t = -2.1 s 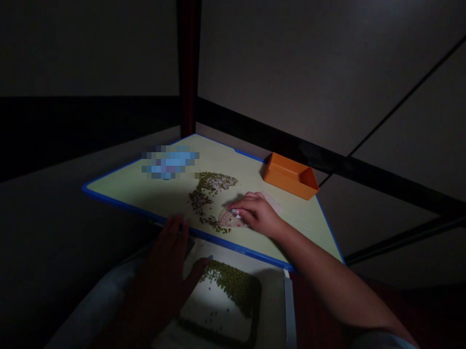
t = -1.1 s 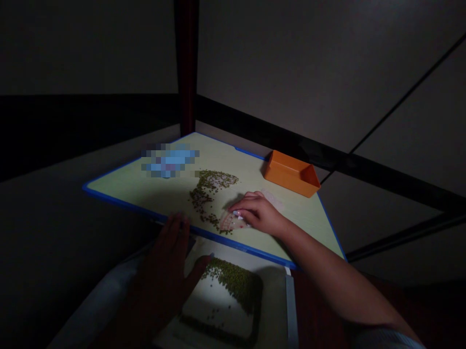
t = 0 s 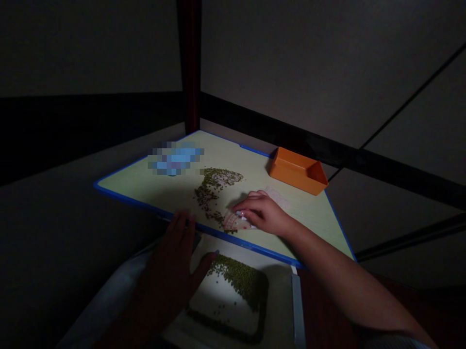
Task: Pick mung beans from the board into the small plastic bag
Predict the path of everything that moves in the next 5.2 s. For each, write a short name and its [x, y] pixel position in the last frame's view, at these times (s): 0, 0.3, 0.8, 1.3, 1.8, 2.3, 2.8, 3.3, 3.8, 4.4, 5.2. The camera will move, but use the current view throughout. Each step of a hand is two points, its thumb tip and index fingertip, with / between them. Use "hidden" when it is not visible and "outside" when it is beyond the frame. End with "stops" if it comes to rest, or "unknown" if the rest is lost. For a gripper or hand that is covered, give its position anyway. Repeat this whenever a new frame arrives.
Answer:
pink translucent protractor: [237, 221] [237, 221] [238, 222] [243, 228] [252, 213] [250, 215] [246, 229] [242, 227] [241, 226] [216, 219] [240, 200]
right hand: [238, 213]/[231, 213] [239, 213]/[231, 212] [239, 216]/[232, 213] [240, 220]/[234, 219] [248, 208]/[243, 205] [248, 208]/[242, 206] [240, 223]/[235, 220] [237, 218]/[231, 214] [239, 218]/[233, 213] [215, 211]/[210, 207] [241, 192]/[237, 191]

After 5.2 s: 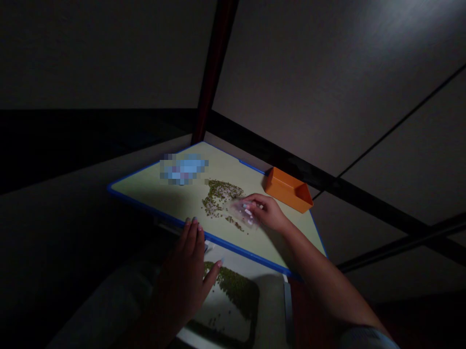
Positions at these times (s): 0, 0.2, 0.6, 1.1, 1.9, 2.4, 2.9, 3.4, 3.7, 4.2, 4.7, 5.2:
pink translucent protractor: [243, 212] [236, 201] [213, 202] [220, 208] [232, 209] [243, 212] [245, 221] [262, 225] [264, 230] [260, 238] [256, 233] [255, 232]
left hand: [218, 259]/[205, 228] [217, 259]/[205, 228] [216, 259]/[206, 228] [215, 259]/[205, 228] [211, 257]/[204, 225] [204, 265]/[201, 228] [196, 266]/[196, 230] [198, 264]/[192, 227] [201, 263]/[195, 226] [204, 267]/[197, 228] [205, 269]/[200, 230] [208, 268]/[199, 231]
right hand: [245, 206]/[241, 204] [237, 195]/[233, 195] [210, 197]/[209, 198] [219, 202]/[217, 203] [234, 206]/[229, 205] [247, 207]/[240, 205] [245, 214]/[241, 213] [265, 221]/[259, 219] [267, 226]/[264, 224] [259, 234]/[260, 230] [255, 230]/[256, 226] [253, 227]/[253, 227]

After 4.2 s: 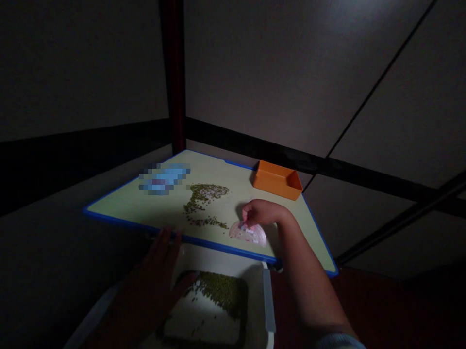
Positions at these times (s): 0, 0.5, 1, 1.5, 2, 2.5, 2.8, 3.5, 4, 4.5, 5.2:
pink translucent protractor: [248, 234] [241, 229] [241, 229] [243, 223] [244, 228] [242, 225] stops
right hand: [247, 229]/[247, 226] [239, 226]/[241, 222] [238, 224]/[239, 224] [242, 220]/[243, 217] [240, 223]/[241, 222] [240, 220]/[240, 220] stops

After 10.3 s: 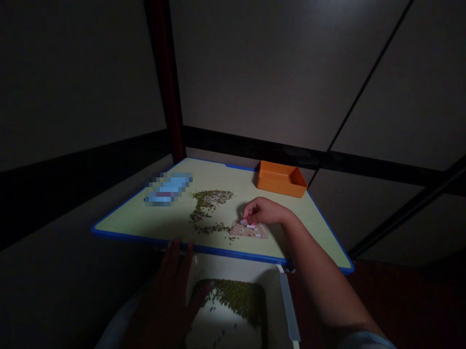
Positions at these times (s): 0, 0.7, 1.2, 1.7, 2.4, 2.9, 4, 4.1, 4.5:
pink translucent protractor: [247, 230] [246, 233] [249, 229] [248, 228] [246, 227] [246, 226] [250, 214] [251, 209] [252, 211]
right hand: [243, 225]/[245, 225] [241, 228]/[243, 229] [246, 223]/[246, 224] [244, 222]/[247, 224] [242, 220]/[245, 223] [240, 220]/[242, 223] [248, 204]/[250, 208] stops

